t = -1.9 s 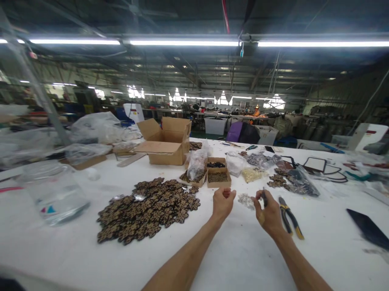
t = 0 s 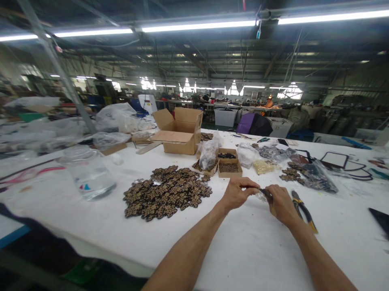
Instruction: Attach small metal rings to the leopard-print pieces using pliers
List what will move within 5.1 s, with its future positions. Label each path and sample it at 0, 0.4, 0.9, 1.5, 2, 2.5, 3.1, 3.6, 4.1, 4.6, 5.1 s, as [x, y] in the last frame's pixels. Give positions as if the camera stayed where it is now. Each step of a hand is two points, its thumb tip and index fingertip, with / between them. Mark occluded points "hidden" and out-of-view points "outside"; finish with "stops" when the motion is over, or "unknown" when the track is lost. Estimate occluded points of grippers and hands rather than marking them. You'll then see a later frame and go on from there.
gray needle-nose pliers: [268, 196] [268, 194] [268, 194] [267, 195] [267, 196] [265, 197] [266, 196] [266, 194] [273, 188] [275, 189] [275, 190]
left hand: [260, 191]/[261, 188] [260, 190]/[260, 187] [260, 191]/[261, 186] [258, 190]/[259, 186] [259, 192]/[259, 185] [257, 191]/[256, 186] [259, 192]/[257, 187] [259, 191]/[256, 186] [265, 195]/[256, 181] [265, 216]/[257, 196] [265, 216]/[259, 197]
right hand: [270, 198]/[265, 192] [272, 199]/[264, 190] [272, 199]/[264, 190] [271, 200]/[263, 190] [267, 198]/[263, 192] [264, 199]/[261, 195] [269, 200]/[262, 192] [271, 199]/[263, 191] [266, 190]/[265, 190] [266, 188]/[265, 189] [261, 190]/[264, 189]

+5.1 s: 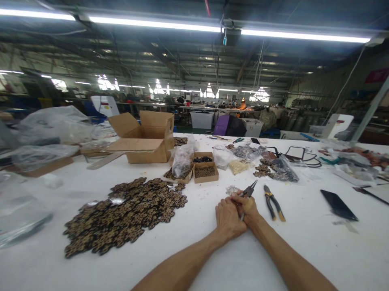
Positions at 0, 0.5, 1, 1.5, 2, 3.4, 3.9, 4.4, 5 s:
gray needle-nose pliers: [247, 193] [247, 193] [247, 193] [248, 188] [254, 193] [257, 189] [269, 182] [268, 179] [259, 182]
left hand: [240, 221]/[233, 202] [239, 222]/[233, 203] [241, 222]/[234, 202] [246, 220]/[235, 198] [236, 197]/[236, 194] [207, 197]/[207, 198] [233, 187]/[233, 188] [248, 178]/[249, 179] [237, 180]/[238, 181]
right hand: [234, 196]/[238, 194] [233, 196]/[238, 195] [233, 196]/[238, 195] [235, 193]/[238, 191] [252, 192]/[251, 190] [262, 198]/[258, 186] [270, 190]/[269, 178] [271, 187]/[268, 174] [262, 191]/[258, 179]

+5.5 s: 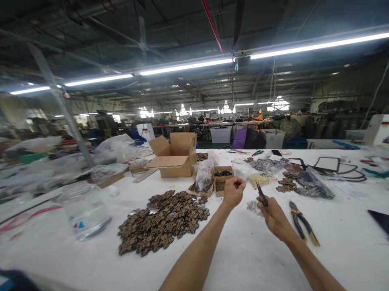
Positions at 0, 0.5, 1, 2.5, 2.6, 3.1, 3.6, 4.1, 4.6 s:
gray needle-nose pliers: [264, 200] [263, 201] [258, 208] [254, 211] stops
right hand: [260, 204]/[259, 202] [260, 205]/[262, 208] [255, 212]/[252, 213] [252, 218]/[248, 219] [252, 217]/[248, 219] [253, 214]/[248, 217] stops

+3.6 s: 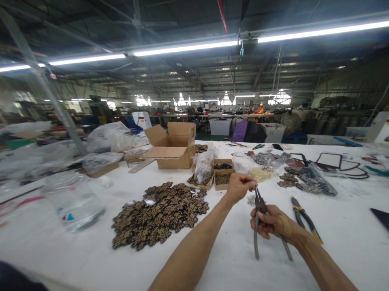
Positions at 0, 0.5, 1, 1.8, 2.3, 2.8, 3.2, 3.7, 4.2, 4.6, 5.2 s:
gray needle-nose pliers: [261, 208] [263, 206] [261, 208] [278, 192] [283, 196] [279, 198] [278, 197] [277, 197] [279, 195] [282, 194] [275, 199]
left hand: [259, 184]/[257, 182] [258, 182]/[257, 180] [258, 182]/[256, 179] [272, 197]/[262, 187] [277, 233]/[265, 206] [283, 227]/[264, 207] [282, 228]/[265, 206] [283, 229]/[264, 206] [284, 229]/[265, 204] [261, 188]/[257, 182] [268, 195]/[266, 186]
right hand: [258, 213]/[253, 216] [260, 211]/[255, 215] [259, 212]/[254, 216] [273, 194]/[268, 199] [275, 195]/[274, 197] [268, 199]/[270, 199] [266, 199]/[269, 200] [266, 199]/[268, 199] [268, 199]/[270, 197] [273, 201]/[277, 199] [276, 202]/[274, 199]

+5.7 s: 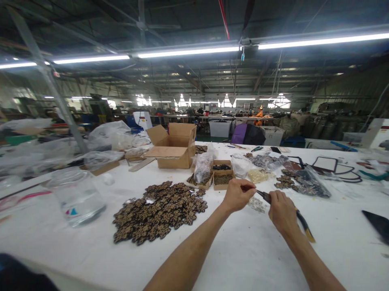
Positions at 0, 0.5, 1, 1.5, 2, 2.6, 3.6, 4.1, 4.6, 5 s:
gray needle-nose pliers: [267, 198] [265, 198] [264, 198] [264, 200] [266, 200] [265, 199] [263, 203] [268, 197] [276, 195] [273, 198]
left hand: [257, 191]/[258, 189] [253, 191]/[255, 190] [254, 191]/[256, 188] [252, 192]/[254, 191] [255, 191]/[255, 186] [259, 193]/[257, 189] [255, 193]/[255, 190] [268, 207]/[258, 185] [272, 229]/[260, 201] [268, 226]/[259, 205]
right hand: [276, 203]/[271, 198] [276, 206]/[268, 198] [274, 205]/[268, 201] [273, 205]/[267, 202] [269, 204]/[265, 201] [270, 203]/[265, 199] [259, 206]/[261, 208] [256, 202]/[259, 205] [265, 195]/[265, 197] [260, 198]/[264, 199]

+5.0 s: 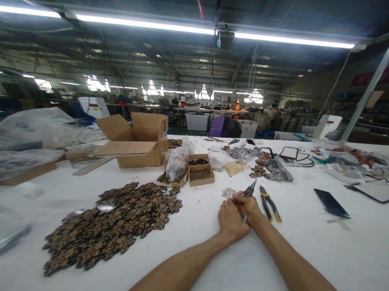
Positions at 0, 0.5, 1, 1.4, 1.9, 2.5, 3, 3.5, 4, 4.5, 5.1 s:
gray needle-nose pliers: [248, 193] [248, 193] [248, 194] [248, 193] [248, 194] [246, 196] [239, 209] [226, 224] [222, 225] [245, 203] [267, 188]
left hand: [244, 223]/[235, 202] [243, 223]/[235, 202] [243, 223]/[235, 201] [243, 223]/[236, 201] [243, 223]/[236, 201] [248, 228]/[235, 205] [224, 195]/[219, 189] [216, 202]/[216, 199] [208, 199]/[209, 199] [191, 200]/[193, 199] [228, 204]/[229, 205]
right hand: [236, 196]/[239, 195] [235, 196]/[239, 196] [235, 196]/[239, 196] [234, 196]/[239, 196] [234, 196]/[239, 196] [236, 198]/[239, 200] [238, 218]/[233, 214] [225, 235]/[220, 231] [224, 235]/[218, 231] [244, 209]/[238, 207] [264, 192]/[260, 189]

